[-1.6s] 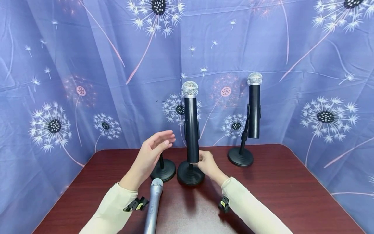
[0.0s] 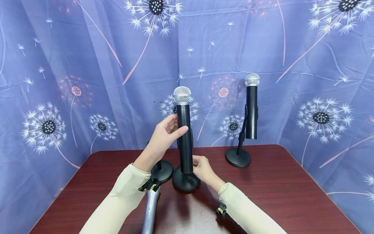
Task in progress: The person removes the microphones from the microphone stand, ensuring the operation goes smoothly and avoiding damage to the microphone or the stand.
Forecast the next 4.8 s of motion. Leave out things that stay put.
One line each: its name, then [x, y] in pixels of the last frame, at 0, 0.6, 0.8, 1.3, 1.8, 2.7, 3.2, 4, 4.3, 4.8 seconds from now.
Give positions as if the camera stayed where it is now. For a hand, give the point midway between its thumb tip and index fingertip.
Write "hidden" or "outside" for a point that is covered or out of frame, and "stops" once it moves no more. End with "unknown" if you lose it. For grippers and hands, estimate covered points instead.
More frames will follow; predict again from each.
black microphone with silver mesh head: [184, 131] [180, 128] [179, 127] [176, 123] [174, 122] [175, 125] [175, 135] [177, 155] [176, 163] [173, 174]
black microphone stand with spring clip: [186, 174] [186, 172] [186, 171] [186, 168] [186, 165] [189, 160] [189, 154] stops
left hand: [187, 120] [182, 117] [181, 116] [177, 114] [175, 112] [175, 118] [175, 126] [180, 145] [180, 154] [176, 163]

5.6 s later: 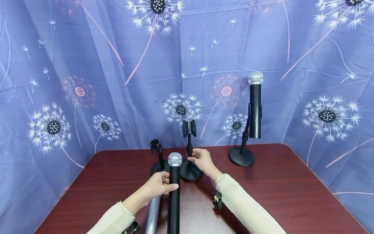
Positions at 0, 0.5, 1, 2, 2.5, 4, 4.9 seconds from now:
black microphone with silver mesh head: [174, 194] [175, 203] [174, 209] stops
left hand: [178, 183] [179, 195] [179, 204] [178, 206] [178, 208] [180, 136] [190, 120]

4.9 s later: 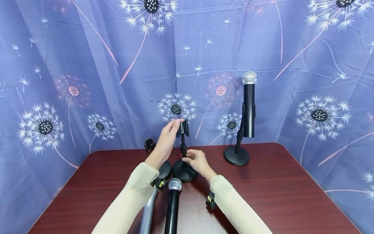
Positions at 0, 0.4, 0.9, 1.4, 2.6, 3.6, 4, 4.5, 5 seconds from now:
black microphone stand with spring clip: [184, 151] [184, 152] [184, 151] [184, 152] [184, 153] [184, 159] stops
left hand: [184, 120] [184, 120] [184, 121] [185, 125] [186, 128] [187, 141] stops
right hand: [184, 157] [184, 158] [184, 157] [184, 158] [184, 157] [184, 157] [184, 156] [184, 157] [192, 159]

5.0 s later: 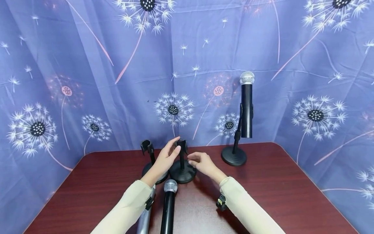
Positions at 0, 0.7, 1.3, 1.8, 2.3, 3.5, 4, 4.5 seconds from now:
black microphone with silver mesh head: [247, 105] [247, 105] [247, 105] [247, 105] [247, 105] [240, 107] [229, 110] [224, 111]
black microphone stand with spring clip: [237, 136] [237, 136] [237, 136] [237, 136] [237, 137] [231, 139] [223, 148] [217, 151]
left hand: [182, 142] [179, 152] [177, 159] [177, 162] [175, 163] [175, 162] [174, 161] [172, 158]
right hand: [190, 159] [212, 152] [234, 148] [239, 145] [237, 143] [231, 143] [224, 146] [218, 148]

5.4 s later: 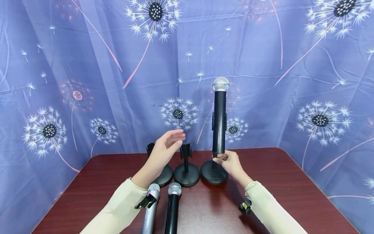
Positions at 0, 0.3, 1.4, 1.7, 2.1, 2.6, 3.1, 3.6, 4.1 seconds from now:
black microphone with silver mesh head: [220, 118] [217, 120] [210, 121] [211, 121] [211, 121] [211, 120] [210, 115] [207, 115] [208, 150]
black microphone stand with spring clip: [215, 159] [213, 161] [211, 162] [211, 162] [211, 162] [211, 161] [212, 155] [216, 149] [216, 149]
left hand: [185, 136] [197, 128] [213, 112] [214, 112] [213, 111] [214, 110] [214, 108] [210, 111] [211, 139]

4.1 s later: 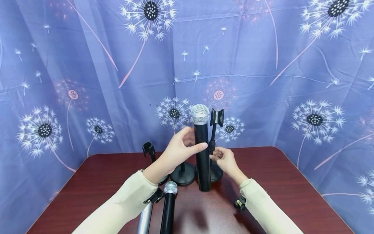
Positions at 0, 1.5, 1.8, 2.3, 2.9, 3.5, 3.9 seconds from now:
black microphone with silver mesh head: [202, 149] [190, 208] [189, 210] stops
left hand: [206, 138] [196, 203] [195, 209] [194, 209] [194, 210] [193, 203] [204, 159]

